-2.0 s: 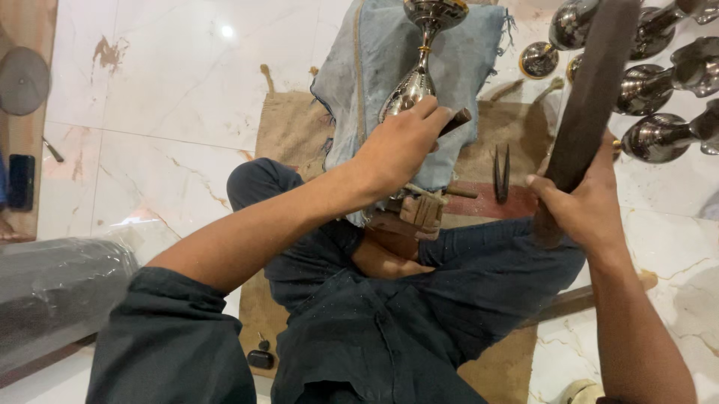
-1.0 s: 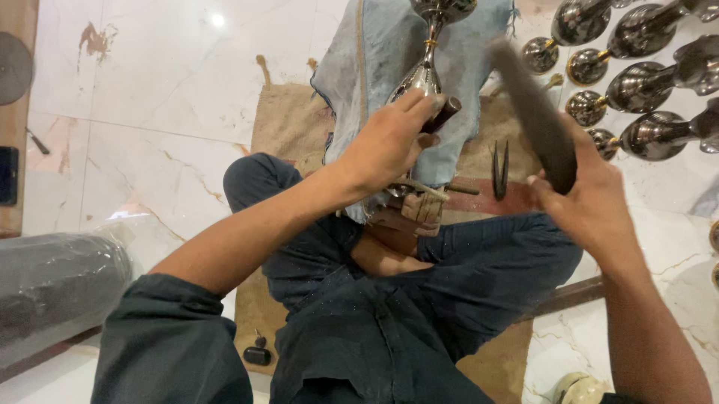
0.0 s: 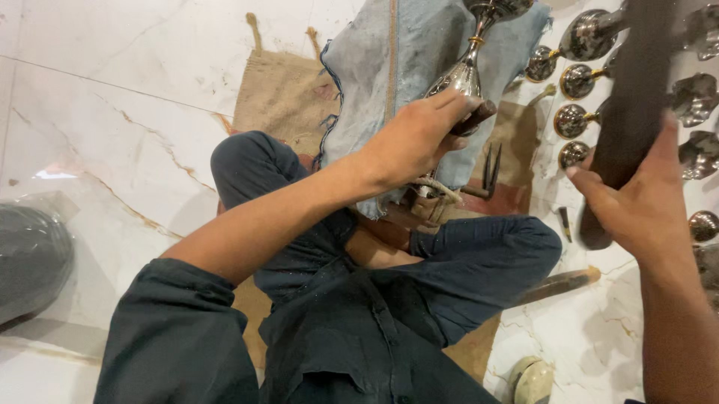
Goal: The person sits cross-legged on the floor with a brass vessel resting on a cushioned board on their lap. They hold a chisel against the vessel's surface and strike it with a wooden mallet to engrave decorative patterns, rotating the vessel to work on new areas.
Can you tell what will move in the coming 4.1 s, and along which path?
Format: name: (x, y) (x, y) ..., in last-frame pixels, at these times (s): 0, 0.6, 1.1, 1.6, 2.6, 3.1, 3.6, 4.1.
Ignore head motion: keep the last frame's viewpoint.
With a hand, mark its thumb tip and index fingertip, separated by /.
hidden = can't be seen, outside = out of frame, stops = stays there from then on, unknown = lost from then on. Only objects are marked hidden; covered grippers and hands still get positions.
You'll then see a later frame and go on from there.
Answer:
flat dark wooden mallet stick: (631, 112) (604, 153) outside (696, 161) (607, 159) (662, 152) (533, 128) (542, 131)
short metal chisel: (470, 120) (471, 120) (490, 135) (490, 133) (468, 117) (441, 109) (427, 107) (424, 101)
left hand: (462, 142)/(475, 108) (471, 149)/(481, 105) (481, 161)/(506, 112) (489, 161)/(504, 116) (474, 137)/(491, 91) (444, 132)/(457, 91) (434, 126)/(435, 86) (434, 125)/(440, 76)
right hand: (578, 177)/(616, 107) (595, 185)/(649, 116) (645, 197)/outside (676, 193)/outside (554, 213)/(638, 145) (557, 172)/(629, 122) (573, 179)/(574, 108) (558, 184)/(584, 110)

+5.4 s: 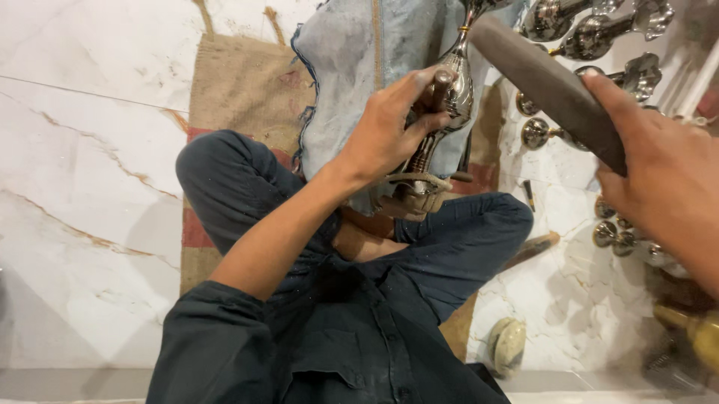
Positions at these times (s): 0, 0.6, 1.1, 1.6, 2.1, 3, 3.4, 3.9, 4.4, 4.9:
flat dark wooden mallet stick: (556, 95) (574, 58) (552, 94) (557, 42) (512, 73) (457, 279) (464, 281) stops
short metal chisel: (433, 92) (432, 98) (438, 94) (448, 107) (427, 102) (183, 138) (201, 175) (326, 148) (350, 168) (365, 163)
engraved shiny brass vase: (447, 99) (447, 99) (447, 99) (447, 99) (447, 99) (447, 99) (447, 99) (447, 99) (429, 98) (415, 169)
left hand: (448, 121)/(447, 62) (457, 122)/(450, 79) (460, 119)/(452, 67) (465, 130)/(460, 91) (449, 115)/(443, 89) (193, 140)/(186, 128) (217, 175)/(214, 164) (343, 146)/(351, 129) (357, 170)/(358, 162) (380, 166)/(379, 155)
right hand: (612, 161)/(594, 84) (633, 142)/(617, 64) (673, 153)/(627, 56) (652, 126)/(609, 33) (631, 116)/(576, 58) (424, 270)/(446, 247) (461, 223)/(511, 199) (482, 203)/(498, 186) (404, 183)/(406, 175) (380, 235)/(374, 228)

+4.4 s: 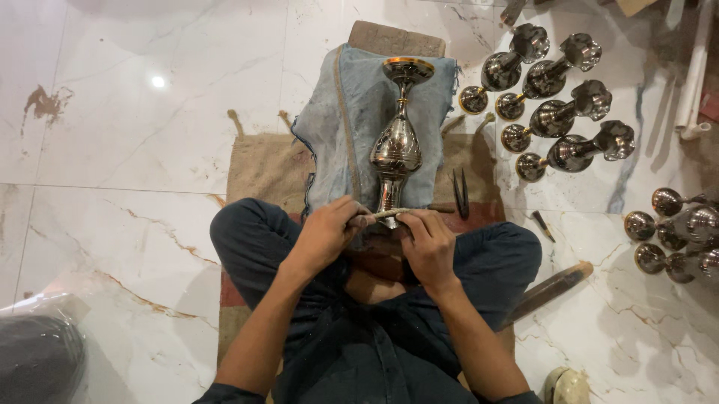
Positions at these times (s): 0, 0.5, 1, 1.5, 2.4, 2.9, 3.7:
flat dark wooden mallet stick: (454, 314) (454, 314) (454, 314) (454, 314) (481, 285) (491, 192) (490, 194)
short metal chisel: (357, 221) (367, 214) (341, 193) (346, 127) (424, 170) (425, 174) (415, 170)
engraved shiny brass vase: (395, 148) (395, 206) (396, 236) (395, 235) (391, 258) stops
beige rope loop: (388, 213) (392, 217) (393, 191) stops
left hand: (364, 222)/(364, 214) (380, 214)/(378, 205) (353, 192)/(349, 187) (348, 138)/(350, 122) (416, 189)/(435, 158) (414, 194)/(435, 166) (410, 187)/(418, 170)
right hand: (411, 229)/(409, 221) (394, 280)/(385, 273) (395, 319)/(388, 311) (401, 325)/(417, 325) (472, 293)/(487, 261) (490, 226)/(514, 183) (493, 219)/(495, 164)

